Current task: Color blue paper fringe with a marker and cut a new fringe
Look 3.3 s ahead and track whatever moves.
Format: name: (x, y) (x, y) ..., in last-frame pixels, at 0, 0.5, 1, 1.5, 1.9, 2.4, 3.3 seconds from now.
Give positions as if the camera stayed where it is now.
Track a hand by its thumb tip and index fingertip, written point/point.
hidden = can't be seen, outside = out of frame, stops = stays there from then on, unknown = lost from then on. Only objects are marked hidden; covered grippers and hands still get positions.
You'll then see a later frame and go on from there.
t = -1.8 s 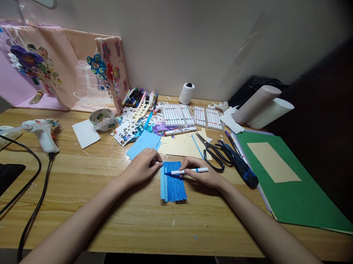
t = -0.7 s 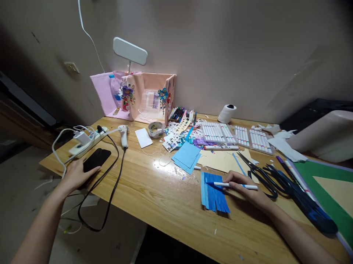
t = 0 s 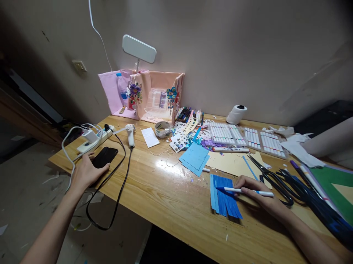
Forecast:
black smartphone: (103, 159) (97, 170) (97, 171) (98, 169) stops
left hand: (110, 162)/(94, 153) (101, 165)/(95, 157) (97, 164)/(94, 159) (100, 156)/(95, 158) (103, 166)/(95, 160) (100, 168)/(96, 160) (103, 164)/(97, 160)

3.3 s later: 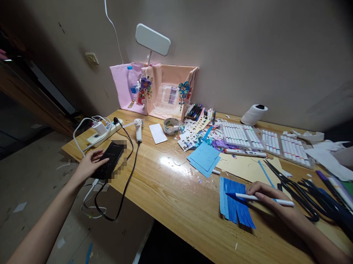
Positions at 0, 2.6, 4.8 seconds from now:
left hand: (111, 156)/(105, 152) (105, 160)/(97, 159) (112, 151)/(103, 146)

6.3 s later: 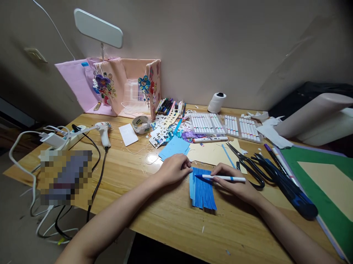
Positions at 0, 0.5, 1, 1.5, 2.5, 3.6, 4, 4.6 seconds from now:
white marker with blue tip: (220, 177) (222, 176) (217, 178) (217, 176) (219, 179) (214, 174) (215, 176) (215, 178)
blue paper fringe: (202, 188) (202, 187) (200, 186) (200, 186) (200, 184) (199, 176) stops
left hand: (191, 170)/(190, 168) (189, 167)/(189, 168) (188, 167)/(190, 167) (189, 167)/(192, 167) (190, 165)/(191, 166) (188, 161)/(189, 160) stops
right hand: (213, 177)/(214, 178) (217, 177)/(214, 175) (213, 178)/(211, 178) (214, 176)/(212, 176) (215, 178)/(212, 178) (212, 175)/(205, 172) (213, 176)/(207, 174) (213, 178)/(209, 177)

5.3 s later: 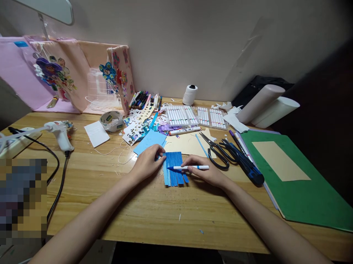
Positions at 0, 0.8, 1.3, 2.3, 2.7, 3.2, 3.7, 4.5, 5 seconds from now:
right hand: (187, 169)/(183, 168) (187, 168)/(185, 168) (187, 163)/(184, 162) (186, 165)/(180, 163) (186, 166)/(179, 162) (186, 167)/(183, 166) (187, 173)/(184, 174) stops

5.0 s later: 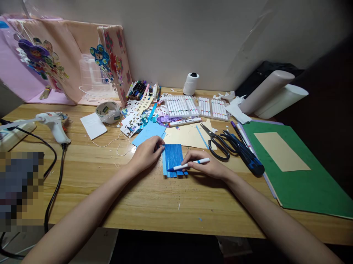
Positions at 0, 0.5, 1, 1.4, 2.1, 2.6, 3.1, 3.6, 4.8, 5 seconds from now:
white marker with blue tip: (189, 164) (189, 167) (189, 169) (190, 168) (190, 160) (190, 162) (189, 157) (190, 162) stops
right hand: (187, 165)/(184, 167) (187, 168)/(184, 169) (187, 170)/(183, 171) (188, 170)/(185, 171) (187, 161)/(185, 163) (187, 162)/(185, 163) (188, 157)/(184, 156) (187, 162)/(184, 162) (188, 164)/(186, 164) (189, 164)/(186, 164)

